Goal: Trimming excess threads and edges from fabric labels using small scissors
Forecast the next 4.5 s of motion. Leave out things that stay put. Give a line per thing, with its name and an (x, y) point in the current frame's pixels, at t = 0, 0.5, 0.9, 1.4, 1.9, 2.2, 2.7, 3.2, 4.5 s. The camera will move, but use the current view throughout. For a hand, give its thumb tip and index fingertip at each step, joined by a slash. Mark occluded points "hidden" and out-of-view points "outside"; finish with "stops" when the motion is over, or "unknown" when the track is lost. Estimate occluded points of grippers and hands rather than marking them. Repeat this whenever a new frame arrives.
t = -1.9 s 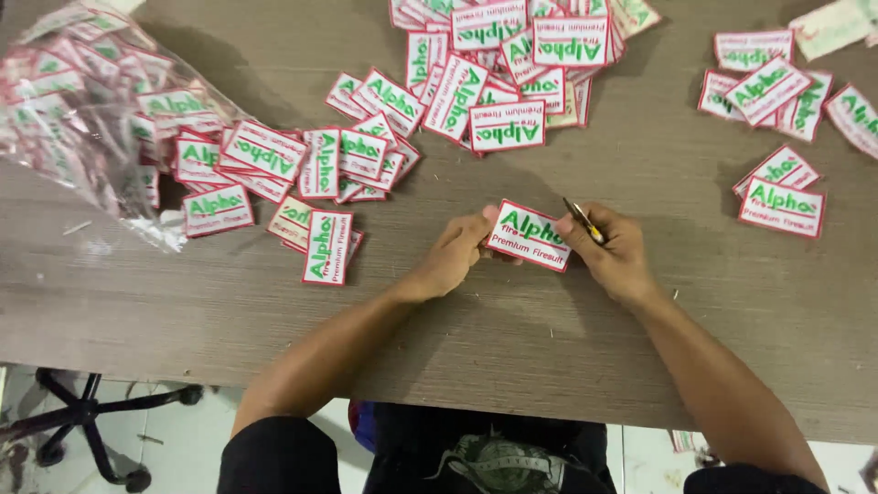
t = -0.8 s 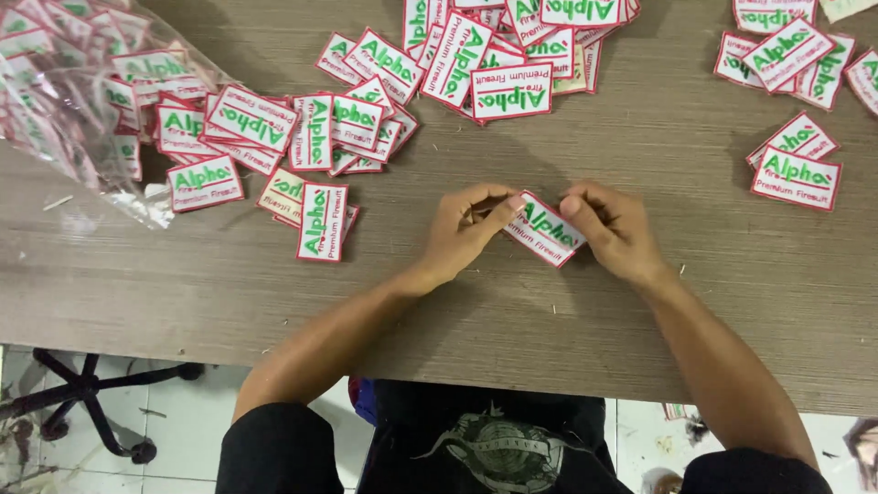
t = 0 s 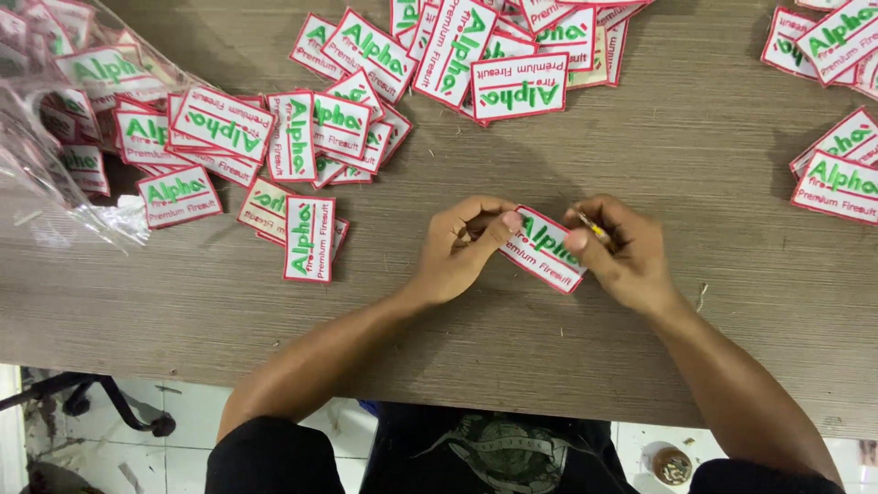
yellow-handled thread snips: (593, 226) (629, 197) (621, 224) (619, 221) (613, 219) (613, 220) (612, 220) (609, 222) (607, 225)
red-edged Alpha label: (545, 248) (555, 69) (562, 51) stops
red-edged Alpha label: (354, 95) (354, 95) (355, 107) (440, 74) (428, 84) (428, 84) (428, 84) (428, 84) (389, 114)
red-edged Alpha label: (291, 136) (291, 136) (291, 136) (392, 122) (400, 121) (379, 142) (359, 150) (354, 191) hidden
red-edged Alpha label: (338, 125) (338, 125) (341, 136) (425, 90) (427, 88) (401, 111) (437, 136) stops
red-edged Alpha label: (321, 48) (321, 48) (321, 48) (355, 61) (365, 59) stops
red-edged Alpha label: (369, 55) (369, 55) (369, 55) (396, 40) (405, 43) stops
red-edged Alpha label: (365, 147) (365, 147) (406, 137) (453, 125) (422, 174) stops
red-edged Alpha label: (309, 239) (309, 239) (309, 239) (309, 239) (309, 239) (309, 239) (309, 239) (314, 258) (325, 257)
left hand: (516, 219)/(522, 212) (496, 206)/(492, 178) (477, 189)/(447, 137) (488, 218)/(489, 169) (384, 135)/(364, 93) (382, 147)/(364, 121) (301, 129)/(313, 123) (328, 121)/(320, 88) (364, 123)/(355, 113)
right hand: (569, 231)/(571, 224) (594, 210)/(611, 148) (597, 222)/(585, 240) (594, 218)/(580, 240) (590, 221)/(580, 239) (590, 221)/(576, 237) (589, 221)/(577, 237) (587, 223)/(574, 239) (582, 218)/(571, 237)

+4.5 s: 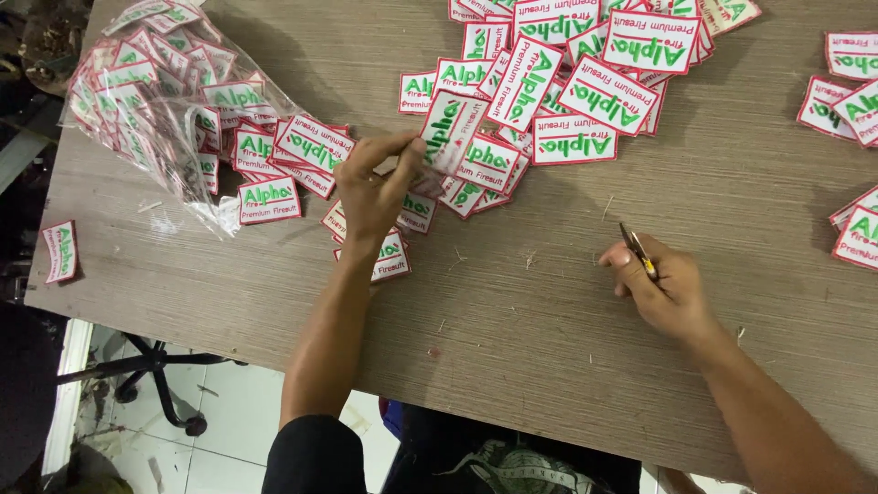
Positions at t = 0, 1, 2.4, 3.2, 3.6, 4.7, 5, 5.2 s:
yellow-handled thread snips: (639, 254) (846, 203) hidden hidden hidden (641, 246) (628, 257) (623, 259)
red-edged Alpha label: (450, 132) (860, 101) outside stops
red-edged Alpha label: hidden hidden (577, 278) (575, 280) (576, 280) (585, 228) (575, 231) (573, 234)
left hand: (425, 142)/(418, 133) (440, 155)/(428, 136) (562, 248)/(567, 242) (556, 256)/(560, 248) (558, 256)/(560, 245) (537, 230)/(539, 238) (554, 244)/(558, 225) (502, 195)/(519, 199)
right hand: (616, 245)/(603, 263) (846, 173)/(817, 178) (596, 252)/(588, 265) (586, 254)/(584, 275) (588, 247)/(588, 274) (612, 236)/(609, 253) (600, 246)/(601, 261) (598, 252)/(601, 269)

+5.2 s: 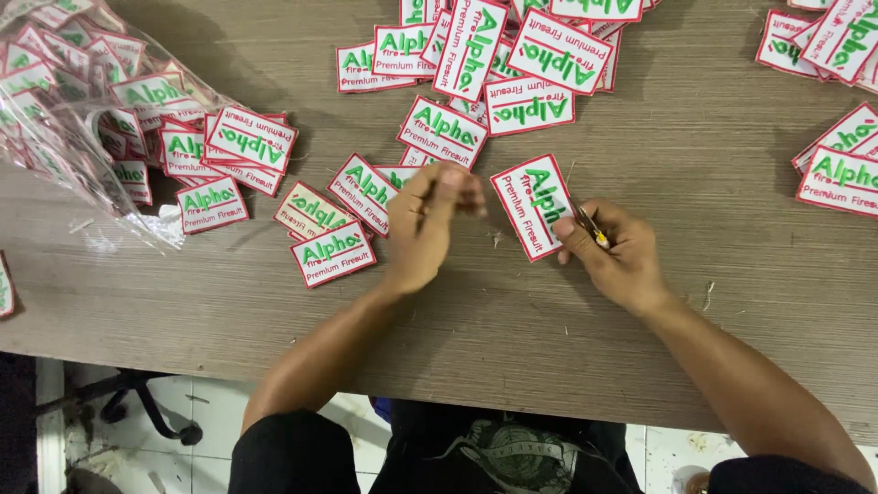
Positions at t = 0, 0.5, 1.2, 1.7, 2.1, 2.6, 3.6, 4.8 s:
yellow-handled thread snips: (590, 226) (581, 218) (563, 217) (570, 220) (571, 219) (562, 225) (621, 203) hidden
red-edged Alpha label: (536, 206) (522, 214) (524, 225) (520, 229) (524, 228) (529, 236) (551, 190) (491, 211)
left hand: (455, 174)/(475, 176) (507, 222)/(508, 206) (509, 221)/(518, 222) (511, 223)/(509, 238) (511, 223)/(516, 227) (517, 230)/(521, 232) (478, 185)/(488, 164) (519, 229)/(514, 213)
right hand: (564, 222)/(569, 239) (591, 220)/(580, 209) (548, 223)/(566, 196) (558, 221)/(571, 208) (558, 222)/(578, 202) (548, 229)/(565, 209) (581, 192)/(583, 215) (561, 214)/(558, 235)

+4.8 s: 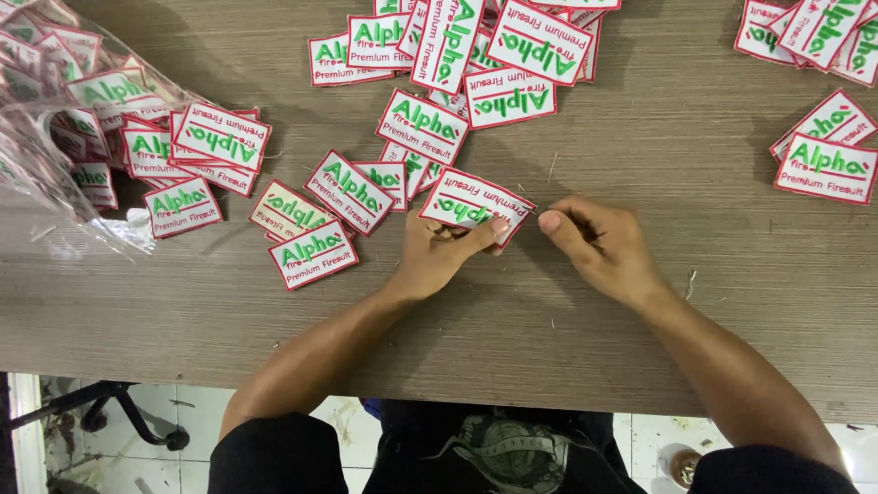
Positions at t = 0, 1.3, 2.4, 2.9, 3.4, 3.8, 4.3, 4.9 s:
yellow-handled thread snips: hidden hidden (593, 199) (538, 215) (540, 209) (536, 208) stops
red-edged Alpha label: (476, 207) (485, 218) (529, 224) (524, 210) (516, 212) (513, 213) (514, 209) (520, 208)
left hand: (504, 225)/(499, 208) (513, 235)/(510, 223) (508, 228)/(508, 202) (505, 217)/(503, 203) stops
right hand: (547, 208)/(544, 230) (543, 206)/(548, 234) (562, 199)/(587, 178) (530, 222)/(552, 212) (528, 221)/(547, 214) (528, 218)/(550, 208) (522, 220)/(549, 205) (529, 216)/(546, 214)

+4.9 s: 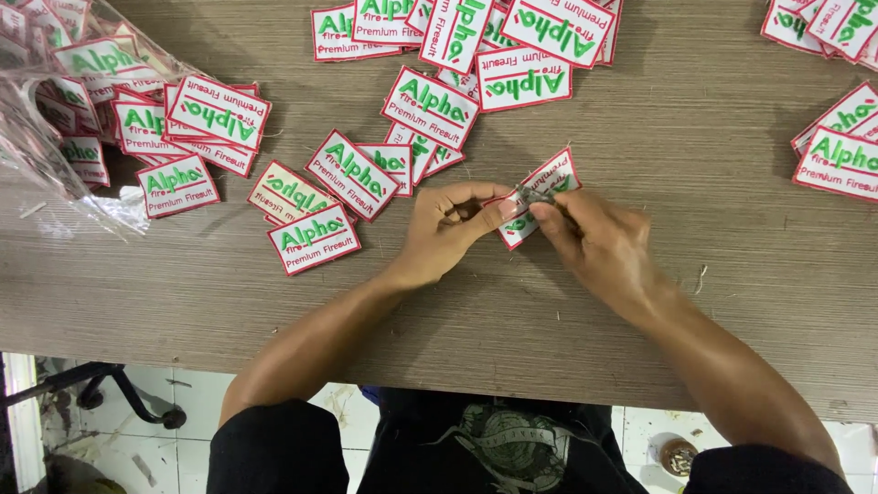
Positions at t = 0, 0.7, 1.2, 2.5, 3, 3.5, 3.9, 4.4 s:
yellow-handled thread snips: (540, 199) (542, 201) (607, 180) (623, 187) (624, 181) (572, 211) (582, 221) (577, 223)
red-edged Alpha label: (536, 198) (539, 201) (539, 192) (554, 168) (618, 73) stops
red-edged Alpha label: (431, 107) (431, 107) (431, 107) (433, 104) (560, 116) (605, 149) stops
red-edged Alpha label: hidden hidden hidden hidden (513, 174) (525, 218) (512, 224) (513, 233)
red-edged Alpha label: (410, 148) (410, 148) (410, 148) hidden (465, 176) (489, 195) (484, 186) (484, 186)
left hand: (514, 207)/(512, 192) (512, 212)/(513, 192) (520, 217)/(517, 186) (456, 162)/(458, 134) (511, 230)/(496, 217) (518, 257)/(510, 181) (532, 289)/(525, 187) (515, 234)/(515, 175)
right hand: (540, 205)/(558, 205) (539, 208)/(559, 213) (586, 175)/(586, 202) (592, 180)/(588, 199) (592, 179)/(581, 167) (541, 212)/(561, 185) (555, 213)/(559, 211) (552, 224)/(551, 226)

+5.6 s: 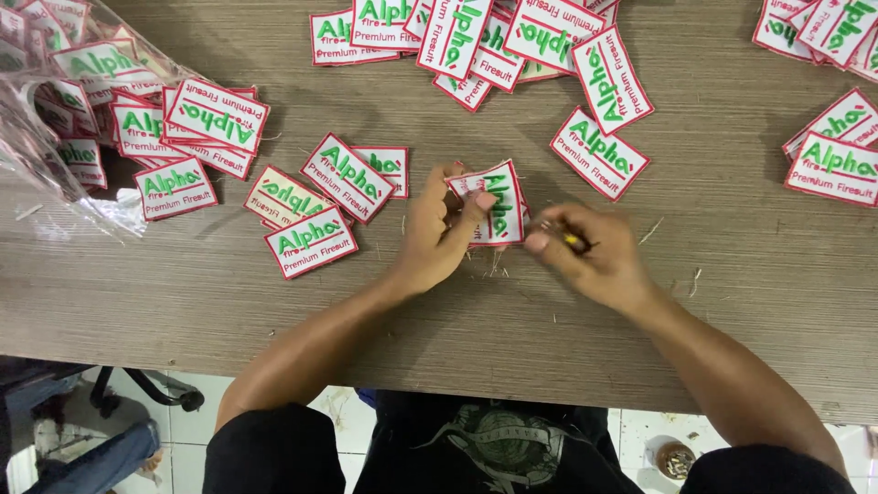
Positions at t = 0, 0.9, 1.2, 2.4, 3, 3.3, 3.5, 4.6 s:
red-edged Alpha label: (486, 204) (467, 208) (469, 206) (472, 214) (476, 217) (476, 215) (478, 217) (486, 222)
left hand: (482, 195)/(476, 184) (494, 222)/(479, 204) (495, 219)/(482, 202) (492, 218)/(478, 201) (493, 223)/(482, 203) (499, 233)/(492, 208) (499, 230)/(496, 206) (503, 235)/(502, 209)
right hand: (533, 237)/(536, 228) (553, 215)/(544, 240) (549, 213)/(545, 241) (547, 213)/(546, 242) (545, 217)/(547, 242) (544, 215)/(544, 240) (540, 217)/(542, 238) (567, 198)/(551, 222)

